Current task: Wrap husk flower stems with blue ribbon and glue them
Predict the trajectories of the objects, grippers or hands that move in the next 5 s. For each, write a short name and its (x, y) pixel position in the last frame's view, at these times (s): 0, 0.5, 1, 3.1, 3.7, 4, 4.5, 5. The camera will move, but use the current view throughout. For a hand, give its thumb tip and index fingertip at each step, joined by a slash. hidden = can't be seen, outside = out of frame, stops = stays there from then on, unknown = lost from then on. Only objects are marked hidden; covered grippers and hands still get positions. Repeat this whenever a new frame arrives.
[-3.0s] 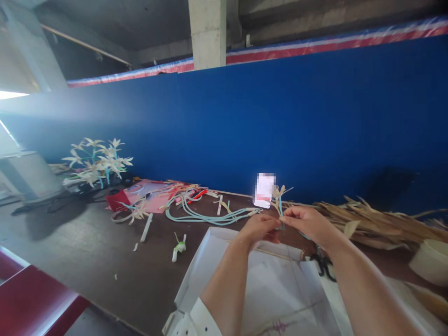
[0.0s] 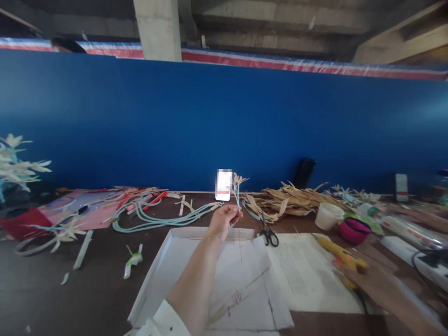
husk flower with blue ribbon-wrapped stem: (238, 195) (238, 196) (230, 192) (220, 192) stops
left hand: (239, 207)/(239, 210) (240, 207)/(240, 211) (233, 204)/(234, 206) (224, 200)/(226, 203) stops

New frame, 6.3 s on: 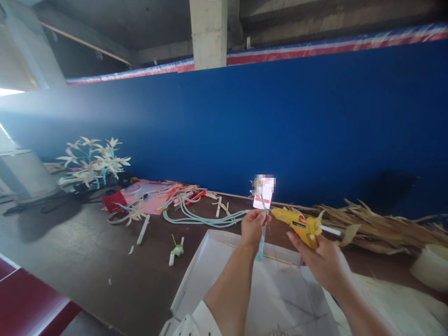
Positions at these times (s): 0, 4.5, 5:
right hand: (292, 233)/(295, 238) (224, 214)/(224, 220) (201, 220)/(202, 226)

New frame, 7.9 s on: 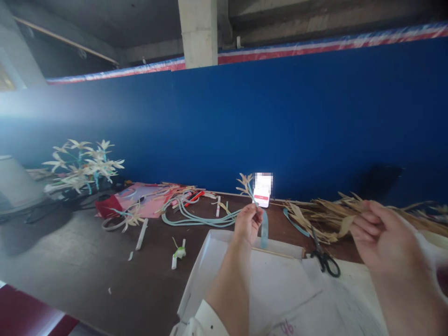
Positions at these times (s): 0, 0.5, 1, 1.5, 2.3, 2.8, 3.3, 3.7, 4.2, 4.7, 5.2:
husk flower with blue ribbon-wrapped stem: (250, 193) (275, 197) (294, 206) (283, 203) (278, 202) (278, 202) (279, 201) (276, 200) (277, 200) (274, 200) (272, 200)
left hand: (257, 206)/(257, 207) (275, 215)/(276, 218) (287, 227)/(291, 230) (280, 222)/(284, 224) (277, 220)/(280, 223) (278, 220)/(280, 223) (278, 220)/(280, 223) (278, 217)/(280, 219) (280, 216)/(281, 219) (276, 214)/(278, 216) (273, 212)/(275, 213)

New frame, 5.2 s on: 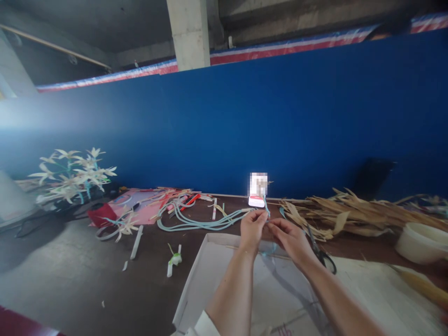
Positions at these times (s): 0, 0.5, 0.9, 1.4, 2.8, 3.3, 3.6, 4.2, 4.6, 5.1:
right hand: (269, 224)/(267, 226) (276, 219)/(272, 223) (277, 218)/(274, 224) (277, 218)/(274, 224) (280, 217)/(277, 223) (282, 215)/(278, 222) (282, 213)/(280, 222) (279, 216)/(278, 221) stops

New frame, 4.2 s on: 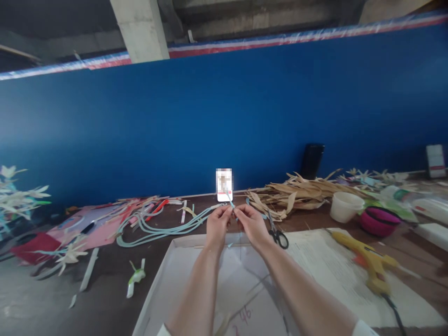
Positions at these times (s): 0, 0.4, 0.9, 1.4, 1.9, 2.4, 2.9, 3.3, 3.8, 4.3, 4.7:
husk flower with blue ribbon-wrapped stem: (230, 198) (230, 198) (229, 198) (230, 197) (230, 197) (229, 197) (229, 196) (226, 196) (233, 192) (240, 195) (239, 195)
left hand: (231, 208)/(233, 208) (230, 207)/(232, 208) (228, 207)/(230, 210) (232, 208)/(233, 208) (231, 208)/(232, 210) (231, 207)/(232, 209) (233, 207)/(233, 209) (229, 205)/(230, 208) (236, 209)/(236, 212) (239, 213)/(240, 214) (240, 213)/(240, 214)
right hand: (234, 209)/(235, 213) (235, 209)/(234, 213) (234, 210)/(234, 213) (236, 210)/(236, 213) (235, 211)/(235, 214) (235, 210)/(234, 214) (235, 211)/(234, 214) (237, 209)/(235, 210) (243, 200)/(242, 200) (241, 202)/(242, 205) (240, 207)/(237, 204)

